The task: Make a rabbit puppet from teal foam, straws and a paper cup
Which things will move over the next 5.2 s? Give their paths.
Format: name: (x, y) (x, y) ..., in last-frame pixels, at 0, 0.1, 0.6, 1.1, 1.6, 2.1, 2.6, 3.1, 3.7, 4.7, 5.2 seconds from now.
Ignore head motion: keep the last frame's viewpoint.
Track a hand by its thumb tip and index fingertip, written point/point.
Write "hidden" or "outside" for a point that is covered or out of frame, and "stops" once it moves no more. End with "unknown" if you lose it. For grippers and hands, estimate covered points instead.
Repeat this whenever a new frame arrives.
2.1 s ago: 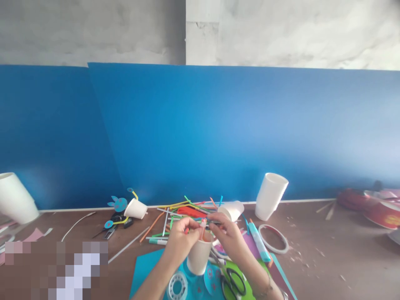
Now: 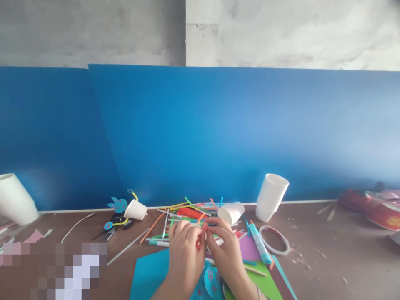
white paper cup with straws: (202, 250) (203, 251) (201, 255) (199, 259) (188, 249) (189, 246) (198, 269) (200, 272) (199, 274) (201, 263) (197, 256)
teal foam rabbit face: (212, 281) (212, 281) (212, 281) (212, 281) (212, 281) (214, 250) (215, 220) (209, 230) (209, 230) (199, 222) (194, 215)
left hand: (202, 230)/(204, 237) (200, 230)/(203, 234) (202, 226)/(202, 230) (201, 226)/(199, 230) (193, 222)/(189, 223) (193, 221)/(190, 220) (209, 238)/(202, 237) (212, 245)/(208, 239) (212, 239)/(211, 240) (205, 226)/(204, 228) (199, 221)/(199, 226)
right hand: (206, 229)/(199, 233) (205, 229)/(198, 231) (212, 225)/(204, 224) (217, 222)/(214, 227) (221, 235)/(216, 236) (222, 273)/(214, 274) (221, 217)/(217, 215) (212, 225)/(206, 222) (212, 226)/(206, 222) (206, 229)/(208, 234) (197, 247)/(195, 232)

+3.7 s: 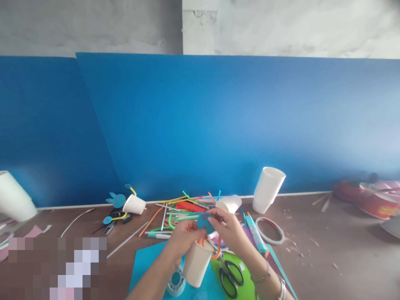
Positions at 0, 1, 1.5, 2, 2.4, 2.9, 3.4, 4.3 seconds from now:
white paper cup with straws: (197, 263) (197, 255) (191, 247) (194, 247) (195, 253) (194, 255) (187, 253) (190, 257)
teal foam rabbit face: (206, 223) (196, 215) (191, 208) (193, 209) (197, 212) (191, 220) (186, 222) (187, 219)
clear tape roll with white spoked core: (176, 281) (176, 281) (176, 281) (176, 281) (176, 281) (176, 281) (173, 284) (217, 260)
left hand: (209, 231)/(208, 232) (203, 219)/(202, 221) (196, 214)/(197, 219) (197, 214)/(199, 216) (200, 217)/(201, 212) (195, 231)/(192, 215) (185, 219)/(182, 207) (193, 248)/(200, 234)
right hand: (210, 218)/(203, 215) (204, 221)/(206, 227) (194, 238)/(193, 225) (198, 238)/(195, 226) (199, 224)/(199, 227) (216, 238)/(213, 242) outside/(176, 294) (233, 275)/(221, 268)

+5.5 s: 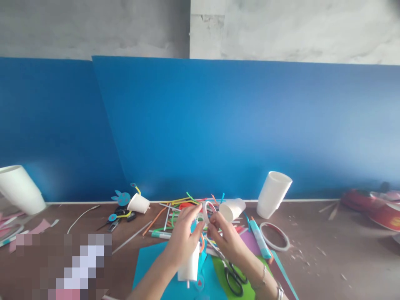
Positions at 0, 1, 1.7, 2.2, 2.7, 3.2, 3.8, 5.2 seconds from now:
thin white double-sided tape ring: (209, 212) (213, 212) (212, 223) (224, 233) (227, 239) (227, 239) (227, 239) hidden
left hand: (203, 221)/(204, 205) (204, 224)/(210, 221) (204, 224)/(207, 228) (197, 209)/(195, 210) (197, 211)/(197, 214) (201, 216)/(197, 218) (203, 218)/(199, 218) (208, 223)/(197, 214)
right hand: (211, 225)/(211, 229) (208, 222)/(205, 221) (208, 223)/(207, 230) (222, 241)/(217, 235) (208, 281)/(202, 278) (205, 285)/(201, 281) (208, 284)/(201, 284) (208, 221)/(210, 230)

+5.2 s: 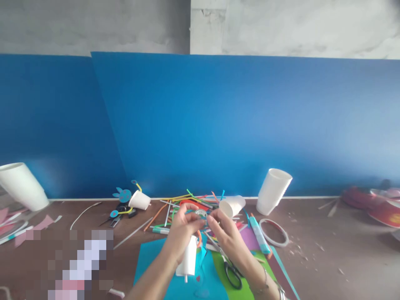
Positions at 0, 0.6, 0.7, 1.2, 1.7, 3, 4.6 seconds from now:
small teal foam circle: (206, 217) (208, 216) (209, 216) (206, 214) (208, 217) (205, 216) (214, 215)
left hand: (208, 218)/(197, 210) (212, 219)/(207, 227) (212, 221)/(208, 228) (205, 217)/(203, 224) (208, 223)/(207, 227) (206, 220)/(202, 224) unknown
right hand: (208, 217)/(210, 226) (207, 217)/(213, 230) (208, 217)/(216, 230) (213, 217)/(208, 218) (212, 219)/(206, 223) (220, 214)/(220, 222) (212, 217)/(213, 219)

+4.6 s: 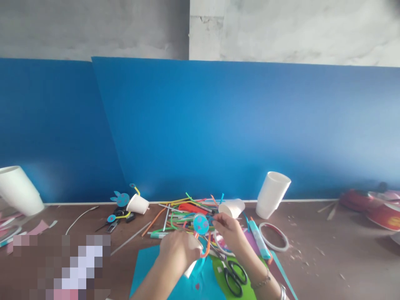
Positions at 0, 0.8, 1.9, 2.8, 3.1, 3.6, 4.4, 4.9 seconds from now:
white paper cup with straws: hidden (194, 231) (197, 223) (211, 233) (214, 244) (197, 246) (188, 246) (189, 246)
teal foam rabbit face: hidden (205, 209) (206, 200) (215, 196) (208, 204) (205, 214) (187, 218) (185, 217)
small teal foam circle: (214, 219) (214, 219) (217, 208) (228, 203) (221, 205) (213, 220) (195, 218) hidden
thin white double-sided tape ring: (224, 242) (224, 242) (224, 242) (224, 242) (224, 242) (224, 242) (223, 234) (209, 212)
right hand: (211, 221)/(212, 223) (214, 221)/(212, 218) (214, 214)/(217, 205) (213, 221)/(208, 212) (213, 227)/(206, 224) (204, 236)/(213, 260) (223, 241)/(221, 244) (211, 220)/(205, 212)

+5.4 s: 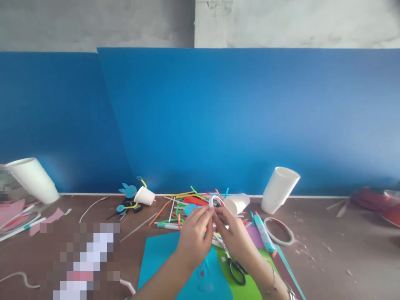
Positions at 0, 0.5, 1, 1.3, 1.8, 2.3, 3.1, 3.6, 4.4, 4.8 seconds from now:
small teal foam circle: (203, 273) (203, 273) (203, 273) (203, 273) hidden hidden (214, 217) (214, 216) stops
thin white double-sided tape ring: (216, 206) (215, 209) (214, 207) (225, 207) (237, 230) (237, 230) hidden hidden hidden hidden
left hand: (210, 220)/(218, 208) (210, 214)/(210, 218) (209, 215)/(211, 221) (201, 203)/(199, 208) (200, 201)/(198, 204) (197, 200)/(196, 204) (212, 213)/(207, 215) (212, 215)/(209, 218) (212, 216)/(207, 217) (212, 216)/(207, 208)
right hand: (213, 215)/(209, 214) (215, 217)/(207, 217) (214, 216)/(208, 218) (225, 213)/(219, 213) (210, 266)/(208, 268) unknown

